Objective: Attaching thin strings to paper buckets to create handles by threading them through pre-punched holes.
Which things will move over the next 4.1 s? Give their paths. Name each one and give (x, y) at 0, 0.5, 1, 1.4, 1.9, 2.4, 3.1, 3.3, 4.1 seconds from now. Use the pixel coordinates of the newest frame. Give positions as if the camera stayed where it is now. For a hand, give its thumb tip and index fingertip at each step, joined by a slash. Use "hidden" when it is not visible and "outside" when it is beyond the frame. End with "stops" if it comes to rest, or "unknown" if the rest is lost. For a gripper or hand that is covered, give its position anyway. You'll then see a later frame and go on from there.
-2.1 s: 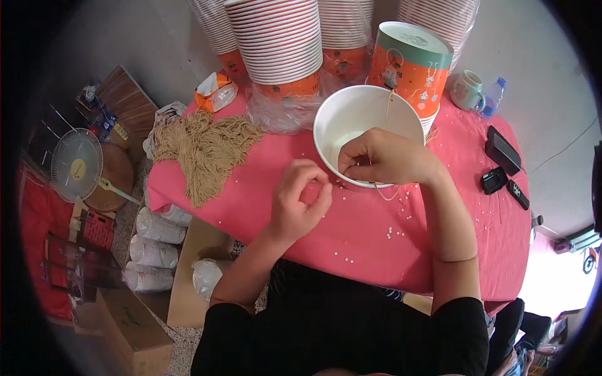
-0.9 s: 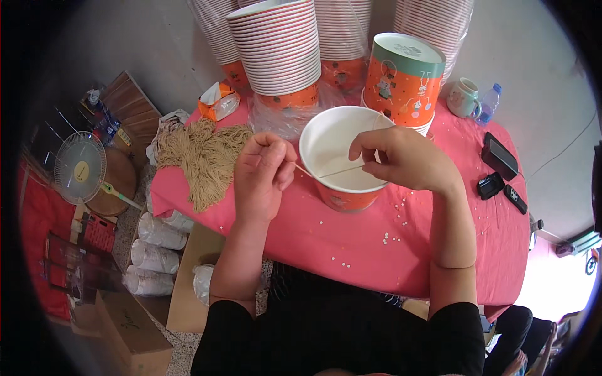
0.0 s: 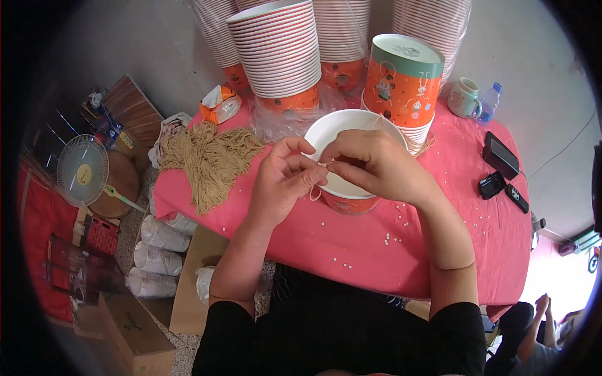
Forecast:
thin tan string: (318, 183) (322, 180) (337, 173) (324, 163) (326, 162) (329, 171) (323, 175) stops
left hand: (320, 168)/(310, 150) (309, 163)/(314, 163) (330, 180)/(331, 174) (311, 162)/(316, 164) (317, 172)/(320, 170) (315, 176)/(321, 176) (316, 180)/(320, 177) stops
right hand: (336, 166)/(328, 157) (353, 162)/(342, 153) (342, 163)/(332, 155) (342, 168)/(339, 156) (344, 157)/(345, 149) (342, 162)/(343, 158) (331, 172)/(335, 167) (330, 177)/(334, 171) (327, 177)/(330, 181)

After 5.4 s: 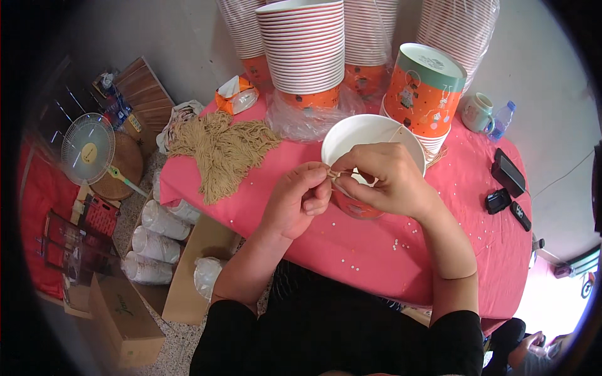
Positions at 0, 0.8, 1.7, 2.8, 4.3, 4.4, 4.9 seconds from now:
orange and green paper bucket: (370, 165) (368, 165) (366, 163) (366, 167) (370, 166) (371, 166) (356, 157)
thin tan string: (334, 174) (340, 170) (348, 164) (361, 148) (377, 166) (379, 169) (354, 156)
left hand: (318, 168)/(324, 177) (334, 174)/(331, 166) (333, 181)/(331, 178) (324, 179)/(323, 176) (316, 180)/(326, 158) (315, 182)/(328, 157) (315, 174)/(310, 160)
right hand: (347, 181)/(343, 173) (353, 173)/(357, 167) (365, 160)/(369, 152) (397, 133)/(401, 129) (431, 160)/(432, 148) (430, 163)/(431, 151) (424, 182)/(423, 166)

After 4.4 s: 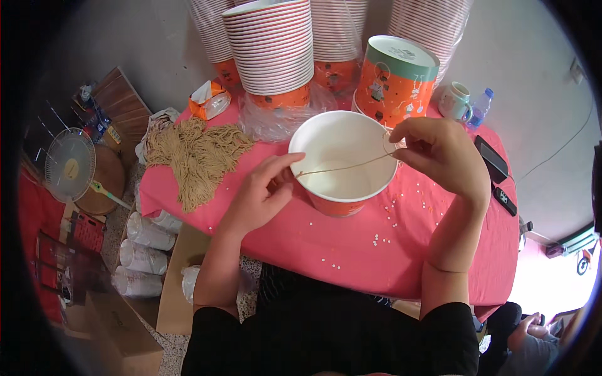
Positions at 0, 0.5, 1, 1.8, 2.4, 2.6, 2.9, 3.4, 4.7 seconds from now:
orange and green paper bucket: (342, 163) (330, 154) (325, 167) (386, 41) (405, 45) (401, 64) (403, 77) (403, 79) (388, 76)
thin tan string: (350, 165) (325, 154) (317, 144) (392, 100) (429, 81) (418, 98) (416, 112) (398, 136) hidden
left hand: (288, 182)/(299, 157) (287, 175)/(280, 161) (274, 165)/(270, 154) (300, 152)/(300, 149) (309, 167)/(309, 162) (308, 167)/(309, 161) (308, 166)/(309, 161) (308, 167)/(309, 162) (313, 166)/(313, 163)
right hand: (404, 155)/(404, 143) (399, 175)/(396, 159) (383, 196)/(369, 155) (461, 23)/(444, 24) (447, 11)/(449, 44) (435, 29)/(440, 64) (437, 45)/(438, 82) (438, 49)/(440, 91) (269, 9)/(275, 7)

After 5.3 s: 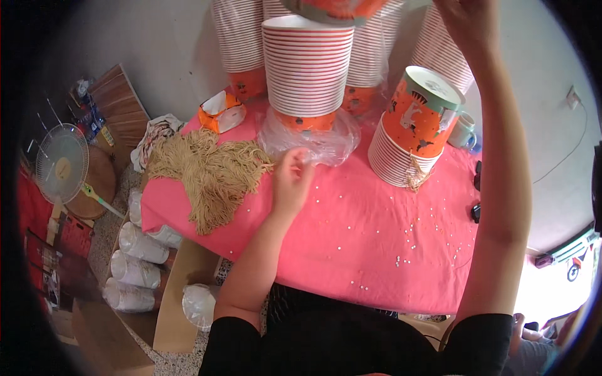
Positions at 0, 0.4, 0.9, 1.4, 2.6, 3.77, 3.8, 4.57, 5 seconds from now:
orange and green paper bucket: (334, 9) (335, 171) (349, 188) (357, 169) (342, 162) (349, 160) (349, 161) (356, 172) (369, 195)
left hand: (311, 163)/(306, 151) (298, 167)/(285, 142) unknown
right hand: outside (410, 176)/(405, 165) (405, 169)/(403, 161) (379, 191)/(364, 174) (363, 196)/(360, 185) (410, 202)/(410, 180) (415, 199)/(417, 180) (443, 177)/(444, 160) (425, 181)/(425, 166)

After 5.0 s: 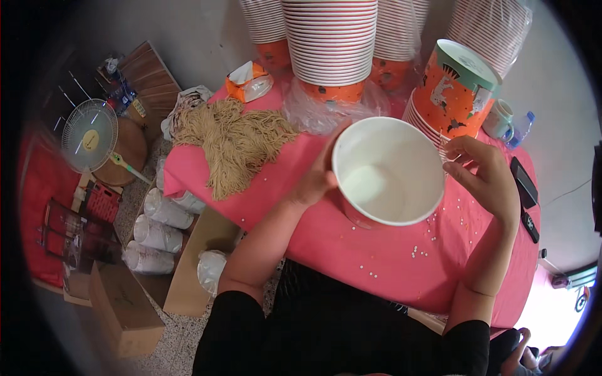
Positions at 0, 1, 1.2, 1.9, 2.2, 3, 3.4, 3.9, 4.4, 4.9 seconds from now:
orange and green paper bucket: (387, 173) (383, 171) (383, 171) (383, 171) (383, 171) (383, 171) (383, 171) (389, 167) (407, 170) (407, 170)
thin tan string: hidden hidden hidden (285, 176) (337, 204) (375, 222) (368, 233) (308, 193) (317, 196) (324, 201)
left hand: (336, 173)/(348, 124) (229, 157)/(232, 152) (229, 161)/(230, 155) (274, 176)/(272, 172) (329, 205)/(330, 198) (373, 247)/(372, 227) (369, 244)/(365, 238) (312, 187)/(312, 182) (318, 181)/(318, 176) (328, 184)/(328, 181)
right hand: (449, 165)/(451, 148) (426, 197)/(427, 177) (425, 199)/(427, 179) (417, 205)/(419, 185) (410, 211)/(412, 188) (392, 238)/(399, 227) (393, 250)/(396, 238) (389, 222)/(390, 213) (437, 239)/(434, 219) unknown

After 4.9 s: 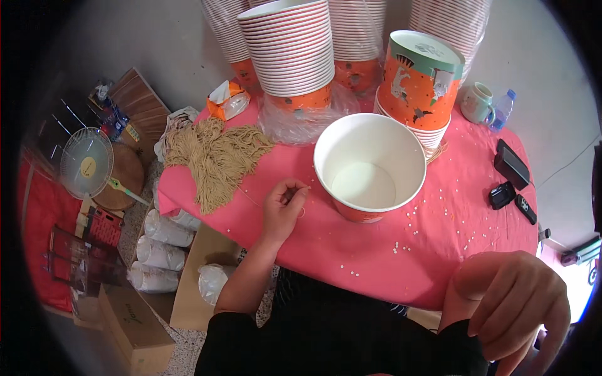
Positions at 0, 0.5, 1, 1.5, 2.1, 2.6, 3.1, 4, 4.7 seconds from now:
thin tan string: (303, 205) (303, 205) (308, 204) (262, 207) (260, 208) (263, 210) (265, 209) (352, 169) (312, 173)
left hand: (305, 188)/(306, 185) (303, 188)/(302, 184) (307, 185)/(307, 182) (314, 174)/(314, 172) (327, 174)/(322, 169) (326, 172)/(323, 166) (330, 182)/(325, 166) (287, 176)/(300, 172) (295, 183)/(299, 157)

